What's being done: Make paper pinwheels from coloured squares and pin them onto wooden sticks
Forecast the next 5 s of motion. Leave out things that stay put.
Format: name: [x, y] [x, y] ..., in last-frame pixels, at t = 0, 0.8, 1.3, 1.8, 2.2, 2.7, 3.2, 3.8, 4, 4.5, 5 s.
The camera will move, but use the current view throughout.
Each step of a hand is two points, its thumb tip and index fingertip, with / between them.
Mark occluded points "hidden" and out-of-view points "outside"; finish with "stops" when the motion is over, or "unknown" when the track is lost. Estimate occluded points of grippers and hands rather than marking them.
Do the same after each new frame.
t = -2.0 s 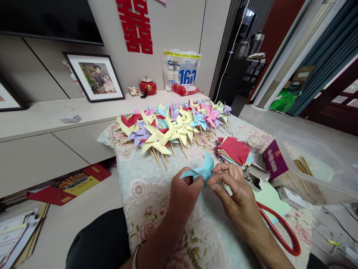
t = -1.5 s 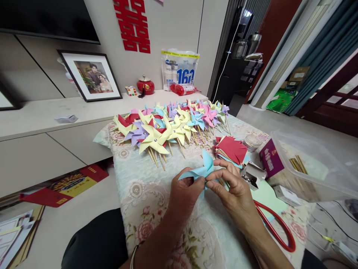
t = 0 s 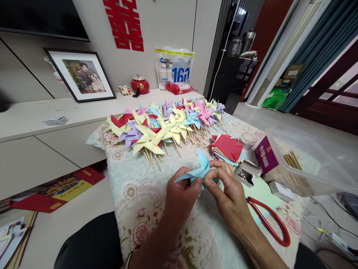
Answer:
light blue paper pinwheel: [199, 170] [199, 170] [199, 171] [199, 172] [200, 172] [202, 173] [203, 173] [204, 174] [204, 175] [207, 176] [203, 176]
left hand: [204, 180]/[196, 184] [203, 180]/[195, 183] [203, 180]/[196, 184] [203, 180]/[197, 184] [203, 181]/[196, 183] [204, 181]/[196, 184] [204, 182]/[195, 185] [204, 182]/[197, 186] [205, 182]/[197, 186] [209, 184]/[200, 186] [206, 180]/[202, 178]
right hand: [207, 177]/[206, 186] [207, 178]/[206, 186] [207, 178]/[207, 188] [206, 179]/[207, 187] [205, 179]/[205, 182] [204, 178]/[211, 165] [204, 178]/[213, 156] [203, 178]/[210, 159] [203, 178]/[209, 159] [205, 178]/[207, 161] [210, 175]/[206, 164]

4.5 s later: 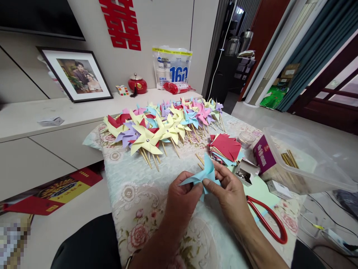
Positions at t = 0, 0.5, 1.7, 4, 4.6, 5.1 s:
light blue paper pinwheel: [205, 176] [201, 176] [194, 170] [199, 168] [199, 170] [209, 175]
left hand: [207, 184]/[198, 186] [204, 180]/[200, 178] [198, 169]/[191, 166] [199, 167]/[198, 165] [199, 168]/[195, 164] [208, 175]/[203, 177]
right hand: [203, 178]/[205, 161] [208, 174]/[204, 164] [230, 164]/[222, 156] [291, 122]/[288, 129] [201, 184]/[209, 191] [211, 177]/[211, 176]

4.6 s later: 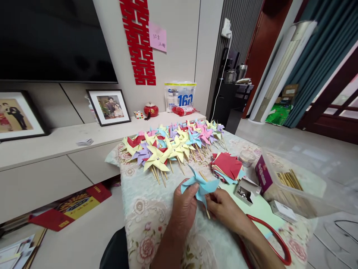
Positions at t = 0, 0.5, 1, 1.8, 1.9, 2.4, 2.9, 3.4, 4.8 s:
light blue paper pinwheel: [200, 185] [209, 191] [223, 193] [204, 218] [204, 218] [218, 217] [221, 212] [216, 207] [217, 208]
wooden stick: [208, 211] [203, 210] [199, 208] [202, 191] [203, 192] [200, 199] [200, 191] [210, 192] [212, 195]
left hand: [200, 184]/[197, 180] [208, 191]/[204, 193] [192, 181]/[199, 186] [198, 185]/[197, 185] [204, 189]/[202, 188] [202, 186]/[202, 188] [206, 187]/[204, 186] [210, 192]/[208, 194] [212, 194]/[210, 199]
right hand: [203, 199]/[210, 207] [210, 193]/[211, 192] [220, 197]/[217, 193] [206, 222]/[208, 224] [205, 223]/[209, 226] [218, 217]/[220, 221] [219, 208]/[221, 212] [215, 199]/[216, 200] [215, 198]/[216, 201]

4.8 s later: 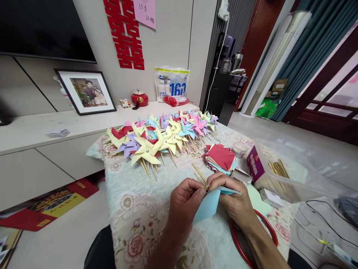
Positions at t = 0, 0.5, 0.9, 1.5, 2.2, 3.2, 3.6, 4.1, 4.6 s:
light blue paper pinwheel: [211, 201] [213, 202] [213, 203] [212, 202] [214, 203] [211, 185] [209, 185] [201, 180] [200, 179]
wooden stick: [206, 188] [208, 190] [208, 191] [208, 190] [209, 193] hidden hidden hidden [197, 201]
left hand: [207, 187]/[204, 192] [208, 189]/[204, 195] [208, 191]/[205, 195] [207, 191]/[205, 197] [210, 193]/[208, 199] [211, 195]/[206, 193] [210, 197]/[208, 193] [205, 193]/[205, 183] [205, 191]/[204, 183]
right hand: [210, 191]/[210, 194] [213, 194]/[212, 196] [213, 193]/[211, 195] [213, 192]/[211, 195] [212, 190]/[210, 192] [211, 183]/[213, 187] [210, 185]/[208, 187] [219, 172]/[214, 166] [211, 177]/[204, 173]

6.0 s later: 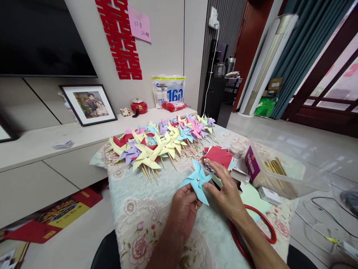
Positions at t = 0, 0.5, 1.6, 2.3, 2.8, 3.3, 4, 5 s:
light blue paper pinwheel: [197, 180] [195, 176] [185, 175] [203, 151] [168, 149] [160, 154] [160, 156] [163, 161]
wooden stick: [196, 203] [197, 199] [194, 188] [205, 165] [176, 165] hidden hidden [165, 174]
left hand: [204, 189]/[202, 182] [201, 188]/[195, 179] [194, 182]/[191, 179] [202, 188]/[202, 187] [205, 198]/[210, 183] [218, 205]/[219, 188] [221, 210]/[217, 187] [208, 208]/[215, 200]
right hand: [205, 181]/[206, 162] [198, 186]/[204, 161] [194, 189]/[197, 197] [204, 168]/[209, 175] [170, 165]/[175, 166] [161, 172]/[169, 170] [161, 173]/[165, 172] [186, 169]/[185, 163]

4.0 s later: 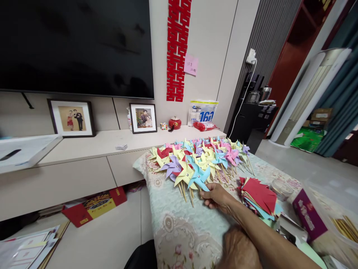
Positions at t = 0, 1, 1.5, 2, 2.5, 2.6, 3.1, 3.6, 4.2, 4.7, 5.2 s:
red paper square: [260, 195] [260, 195] [260, 195] [260, 195] [260, 195] [260, 195] [262, 189] [267, 191] [269, 192] [275, 188] [232, 217]
left hand: [269, 265]/[261, 231] [250, 255]/[259, 248] [244, 248]/[256, 249] [245, 248]/[256, 250] [245, 249]/[256, 250] [245, 249]/[256, 250] [246, 250]/[257, 251] [246, 250]/[257, 251] [246, 252]/[257, 253] [243, 244]/[255, 246] [219, 207]/[230, 210]
right hand: [198, 194]/[202, 194] [226, 197]/[224, 190] [289, 202]/[280, 198] [268, 206]/[262, 197] [267, 206]/[261, 197] [267, 206]/[262, 196] [272, 202]/[266, 205] [286, 196]/[280, 197] [291, 196]/[284, 195] [290, 195]/[282, 193] [241, 237]/[237, 247]

